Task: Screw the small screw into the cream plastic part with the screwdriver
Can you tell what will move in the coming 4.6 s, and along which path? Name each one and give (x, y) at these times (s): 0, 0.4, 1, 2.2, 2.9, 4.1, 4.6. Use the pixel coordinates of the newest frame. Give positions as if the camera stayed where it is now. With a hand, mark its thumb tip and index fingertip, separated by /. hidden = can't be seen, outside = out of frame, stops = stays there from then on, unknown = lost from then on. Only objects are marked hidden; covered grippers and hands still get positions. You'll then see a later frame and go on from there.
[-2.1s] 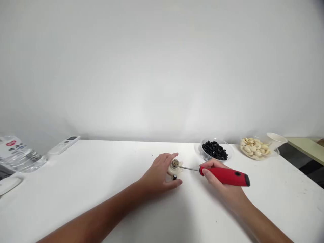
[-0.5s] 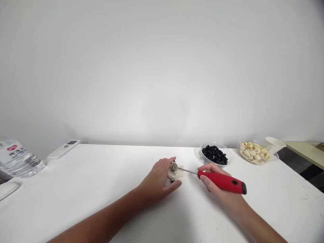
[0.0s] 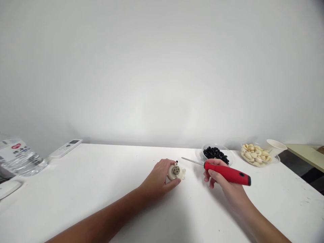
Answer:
red-handled screwdriver: (224, 172) (224, 172) (222, 173) (217, 172) (225, 175) stops
left hand: (177, 179)/(177, 166) (176, 182)/(176, 161) (177, 182)/(181, 168) (177, 172)/(173, 164) (173, 171)/(177, 167) stops
right hand: (209, 166)/(208, 163) (210, 166)/(208, 164) (207, 167)/(204, 165) (213, 170)/(201, 162) (210, 169)/(209, 174) stops

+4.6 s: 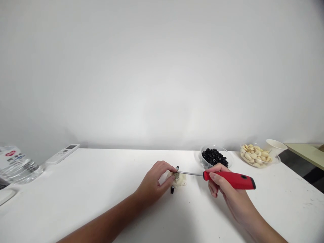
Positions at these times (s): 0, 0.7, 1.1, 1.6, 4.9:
red-handled screwdriver: (225, 179) (207, 183) (193, 193) (188, 198) (188, 198)
cream plastic part with motor and black fittings: (175, 178) (174, 177) (177, 182) (185, 188) hidden
left hand: (172, 176)/(176, 174) (178, 187)/(179, 169) (182, 193)/(182, 173) (183, 196)/(188, 180) unknown
right hand: (211, 171)/(209, 178) (198, 183)/(196, 173) (190, 218)/(185, 184) (189, 197)/(194, 199) unknown

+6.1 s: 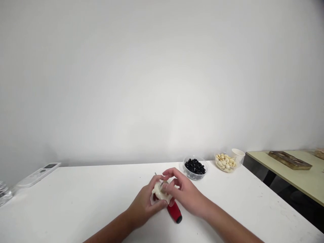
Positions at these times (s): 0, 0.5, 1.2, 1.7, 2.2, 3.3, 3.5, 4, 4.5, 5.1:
cream plastic part with motor: (163, 191) (153, 188) (156, 186) (158, 183) (159, 183) (157, 182) (158, 185) (159, 184) (160, 184) (156, 185)
small black plastic fitting: hidden hidden hidden hidden hidden (179, 202) (178, 182) (169, 184) (169, 185) (173, 184)
clear bowl of black fittings: (195, 168) (195, 168) (195, 168) (192, 172) (194, 179) (191, 166) stops
left hand: (168, 203)/(168, 186) (160, 183)/(159, 188) (160, 183)/(160, 187) (161, 182)/(160, 186) (162, 183)/(160, 187) (163, 186)/(162, 187) (164, 190)/(165, 190) (167, 200)/(169, 191) (165, 199)/(166, 183) (156, 197)/(163, 187)
right hand: (167, 181)/(166, 177) (187, 168)/(189, 168) (184, 173)/(189, 175) (186, 177)/(190, 180) (193, 187)/(194, 190) (176, 193)/(178, 205) (176, 176)/(178, 186) (170, 181)/(169, 186) (169, 184)/(168, 184) (172, 184)/(170, 182)

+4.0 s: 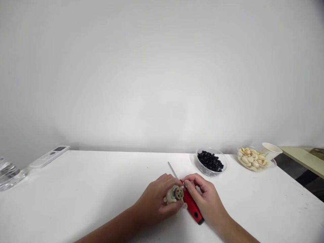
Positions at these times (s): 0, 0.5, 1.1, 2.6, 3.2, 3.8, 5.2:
cream plastic part with motor: (175, 196) (174, 197) (169, 195) (151, 176) stops
small black plastic fitting: (184, 184) (183, 184) (187, 182) (179, 226) (177, 192) (175, 185) (181, 192)
small metal screw: hidden hidden hidden (177, 190) hidden hidden (185, 193)
left hand: (181, 204)/(184, 193) (179, 201)/(180, 182) (167, 197)/(176, 186) (180, 224)/(174, 232) (176, 196)/(178, 197) (174, 182)/(174, 193) (182, 198)/(181, 194)
right hand: (186, 181)/(182, 184) (184, 184)/(181, 182) (187, 183)/(184, 179) (192, 191)/(183, 185) (186, 200)/(173, 195) (188, 201)/(177, 200) (186, 194)/(193, 195)

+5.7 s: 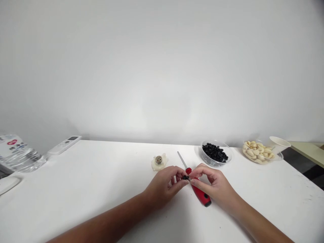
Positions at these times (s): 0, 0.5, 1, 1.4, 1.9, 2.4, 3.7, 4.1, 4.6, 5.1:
red-handled screwdriver: (197, 187) (197, 187) (197, 187) (197, 187) (196, 185) (214, 170) (218, 174) stops
small black plastic fitting: (185, 178) (185, 179) (185, 184) (187, 180) (180, 170) (174, 161) (170, 158) (170, 158) (173, 161) (173, 159)
small metal screw: (189, 179) (189, 180) (189, 185) (190, 181) (183, 171) (175, 162) (172, 159) (172, 159) (175, 161) (175, 160)
left hand: (187, 181)/(186, 179) (188, 185)/(186, 181) (188, 190)/(187, 185) (187, 182)/(188, 181) (182, 170)/(184, 169) (174, 161)/(176, 161) (169, 159)/(172, 160) (170, 160)/(173, 160) (172, 160)/(175, 161) (173, 159)/(174, 159)
right hand: (192, 179)/(191, 179) (191, 179)/(191, 183) (189, 183)/(190, 188) (191, 179)/(191, 183) (191, 182)/(198, 179) (215, 172)/(209, 164) (216, 177)/(213, 171) stops

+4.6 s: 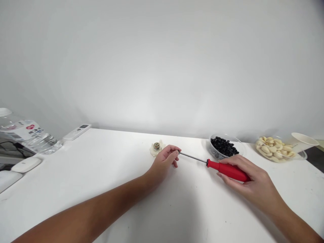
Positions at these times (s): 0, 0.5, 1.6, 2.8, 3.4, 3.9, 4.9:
right hand: (223, 172)/(221, 165) (223, 172)/(222, 165) (225, 171)/(223, 165) (224, 169)/(221, 163) (225, 169)/(223, 164) (226, 172)/(225, 165) (231, 166)/(231, 165)

